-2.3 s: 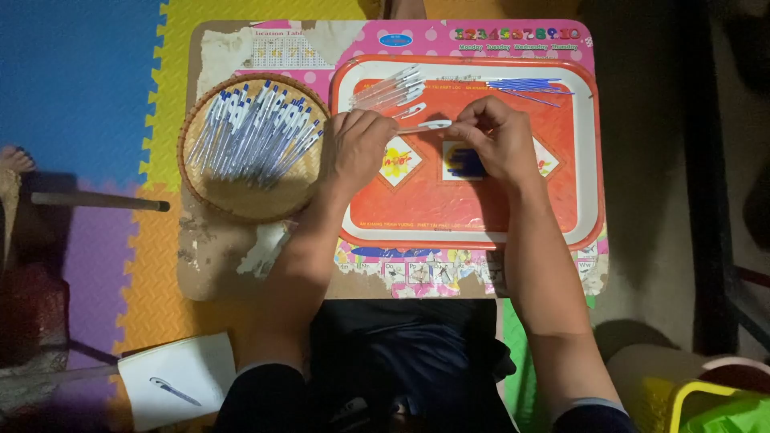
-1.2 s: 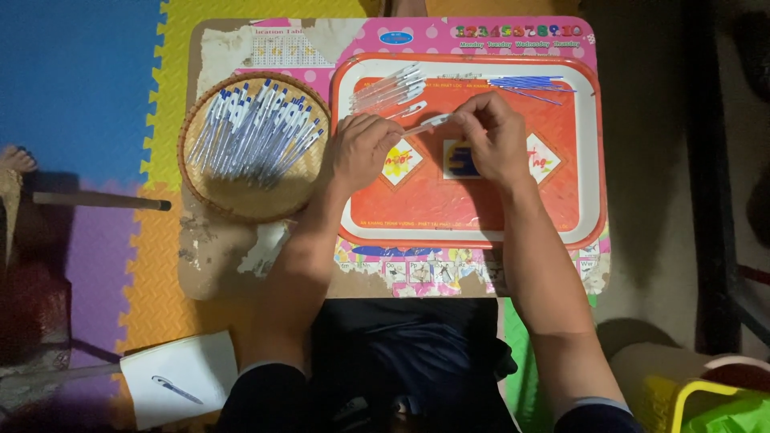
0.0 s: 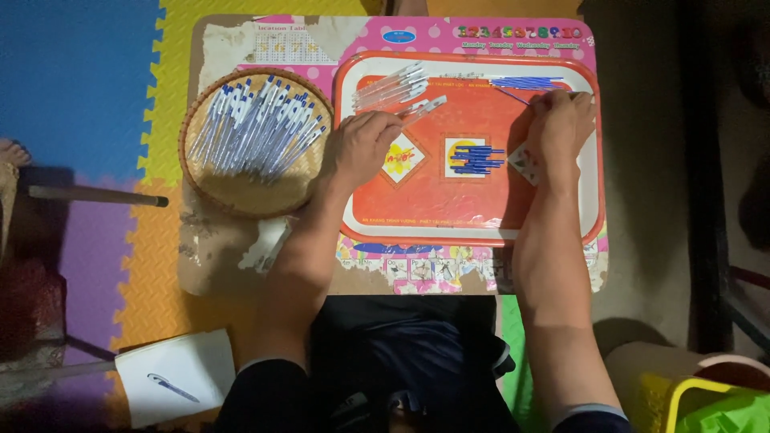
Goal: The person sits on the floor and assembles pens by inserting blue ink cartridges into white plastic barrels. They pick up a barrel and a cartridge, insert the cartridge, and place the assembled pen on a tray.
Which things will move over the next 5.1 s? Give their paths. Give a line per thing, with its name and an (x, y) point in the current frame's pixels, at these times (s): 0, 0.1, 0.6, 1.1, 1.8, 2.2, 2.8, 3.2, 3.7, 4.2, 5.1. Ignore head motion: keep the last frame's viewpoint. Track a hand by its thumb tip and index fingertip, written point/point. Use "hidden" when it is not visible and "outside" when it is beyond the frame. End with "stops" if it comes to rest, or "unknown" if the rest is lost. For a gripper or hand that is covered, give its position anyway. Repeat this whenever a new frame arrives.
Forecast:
clear and white pen barrel: (416, 113) (418, 115) (417, 116) (419, 116) (426, 125) (409, 110) (421, 120) (423, 124) (426, 130) (430, 131) (426, 120)
thin blue ink cartridge: (520, 100) (522, 87) (487, 104) (488, 104) (436, 122) hidden hidden hidden hidden hidden hidden
short blue pen plunger: hidden hidden hidden hidden hidden (478, 140) (472, 120) (469, 120) (466, 127) (462, 126) (463, 102)
right hand: (537, 101)/(548, 101) (539, 96)/(538, 97) (501, 105)/(499, 106) (506, 106)/(500, 106) (464, 111)/(465, 99) (476, 143)/(482, 137) (481, 118)/(475, 122) (480, 117)/(474, 122) (479, 122)/(475, 128) (472, 115)/(480, 105) (466, 106)/(474, 87)

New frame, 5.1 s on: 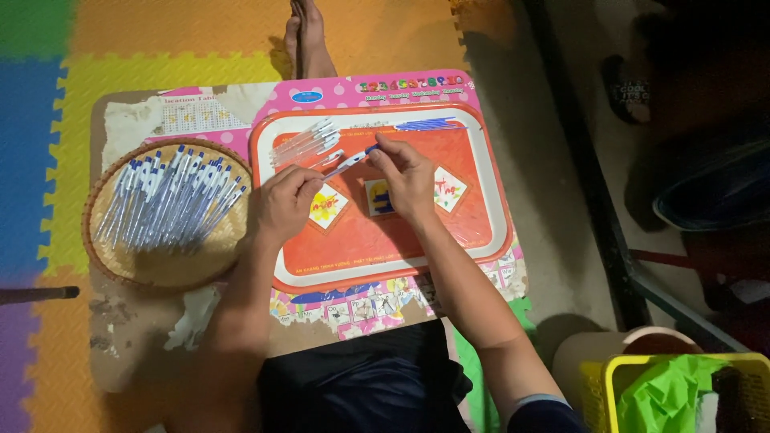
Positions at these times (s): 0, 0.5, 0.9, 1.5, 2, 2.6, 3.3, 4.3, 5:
clear and white pen barrel: (340, 168) (342, 169) (344, 171) (351, 175) (191, 191) hidden hidden hidden hidden
left hand: (319, 181)/(323, 181) (323, 181)/(325, 180) (322, 180)/(325, 182) (330, 190)/(328, 187) (199, 197)/(202, 203) (290, 195)/(285, 196) (312, 171)/(308, 169) (310, 166)/(309, 164) (314, 173)/(314, 171)
right hand: (374, 152)/(378, 136) (372, 153)/(373, 146) (367, 156)/(367, 146) (355, 171)/(370, 136) (402, 143)/(397, 135) (374, 157)/(371, 151) (414, 139)/(416, 138) (381, 123)/(385, 126) (377, 139)/(375, 127)

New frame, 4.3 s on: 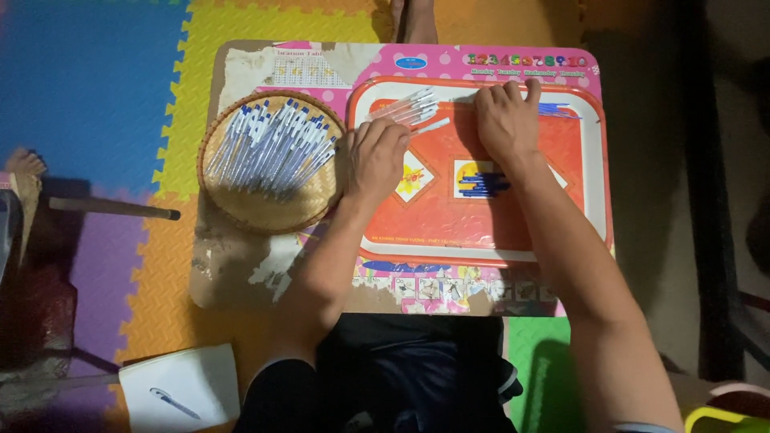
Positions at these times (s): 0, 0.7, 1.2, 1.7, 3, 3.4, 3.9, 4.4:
clear and white pen barrel: (419, 131) (421, 140) (426, 142) (429, 147) stops
thin blue ink cartridge: hidden hidden hidden hidden (535, 113) (531, 116) (472, 138) (467, 143)
left hand: (408, 138)/(407, 135) (409, 146)/(410, 143) (411, 146)/(414, 144) (414, 150)/(415, 148) stops
right hand: (484, 102)/(487, 107) (478, 120)/(479, 107) (477, 142)/(471, 134) (469, 147)/(465, 144) (539, 120)/(538, 114) (534, 125)/(538, 128) (482, 139)/(481, 138) (477, 143)/(478, 147)

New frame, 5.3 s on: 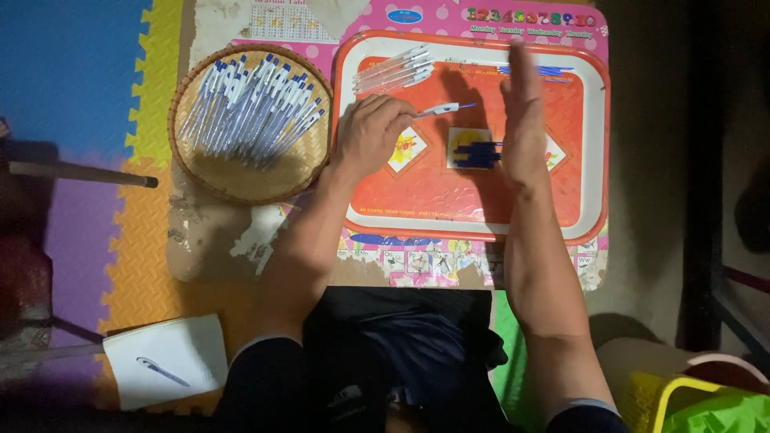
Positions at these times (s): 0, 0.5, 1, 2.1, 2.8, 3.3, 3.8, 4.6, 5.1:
short blue pen plunger: hidden hidden (495, 139) (477, 108) (470, 115) (469, 116) (464, 112) (460, 104) (466, 110)
left hand: (411, 117)/(409, 116) (410, 115)/(412, 115) (413, 119)/(411, 117) (412, 112)/(415, 113) (412, 119)/(414, 117) (421, 125)/(423, 125) (416, 120)/(422, 122) stops
right hand: (538, 104)/(523, 47) (490, 132)/(501, 128) (486, 141)/(487, 134) (496, 111)/(490, 109) (490, 114)/(485, 114) (475, 114)/(485, 106) (460, 117)/(466, 107) (457, 119)/(463, 103) (470, 108)/(469, 111)

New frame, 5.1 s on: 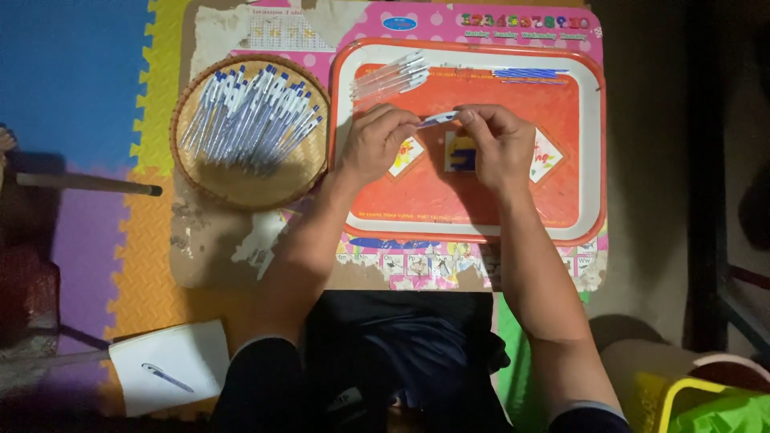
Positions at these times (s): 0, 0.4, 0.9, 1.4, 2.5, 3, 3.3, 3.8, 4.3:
clear and white pen barrel: (430, 121) (428, 117) (431, 116) (436, 119) (323, 71) (266, 94) hidden hidden hidden
left hand: (414, 123)/(419, 121) (416, 122)/(418, 119) (411, 121)/(418, 121) (418, 122)/(424, 120) (311, 74)/(322, 63) (280, 78)/(273, 74) (371, 101)/(376, 92) (371, 103)/(375, 107) (368, 107)/(370, 96)
right hand: (464, 110)/(462, 113) (461, 109)/(455, 119) (491, 98)/(480, 98) (477, 101)/(469, 105) (503, 95)/(504, 86) (517, 95)/(513, 87) (505, 103)/(502, 97) (478, 72)/(480, 78) (472, 106)/(473, 99)

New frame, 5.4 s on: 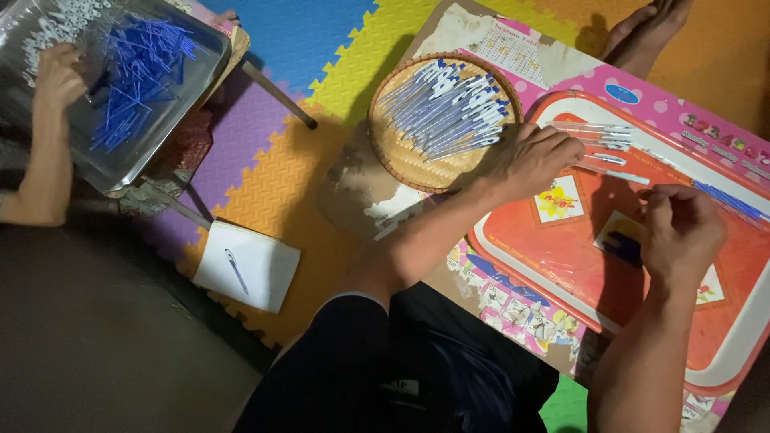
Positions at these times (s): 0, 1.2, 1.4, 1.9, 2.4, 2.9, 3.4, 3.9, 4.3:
clear and white pen barrel: (614, 173) (608, 189) (611, 184) (611, 183) (611, 184) (612, 168) stops
thin blue ink cartridge: hidden hidden hidden hidden hidden hidden (720, 201) (693, 196) (654, 192)
left hand: (561, 155)/(568, 163) (550, 166)/(580, 174) (574, 181)/(586, 174) (573, 178)/(580, 175) (576, 178)/(578, 176) (575, 170)/(581, 167) (572, 170)/(581, 166) (570, 166)/(582, 164) (574, 163)/(581, 165)
right hand: (662, 194)/(654, 193) (648, 202)/(652, 204) (655, 188)/(664, 193) (668, 189)/(671, 185) (662, 189)/(675, 185) outside/(760, 194) (719, 209)/(709, 207) (708, 203)/(703, 206) (669, 196)/(662, 195)

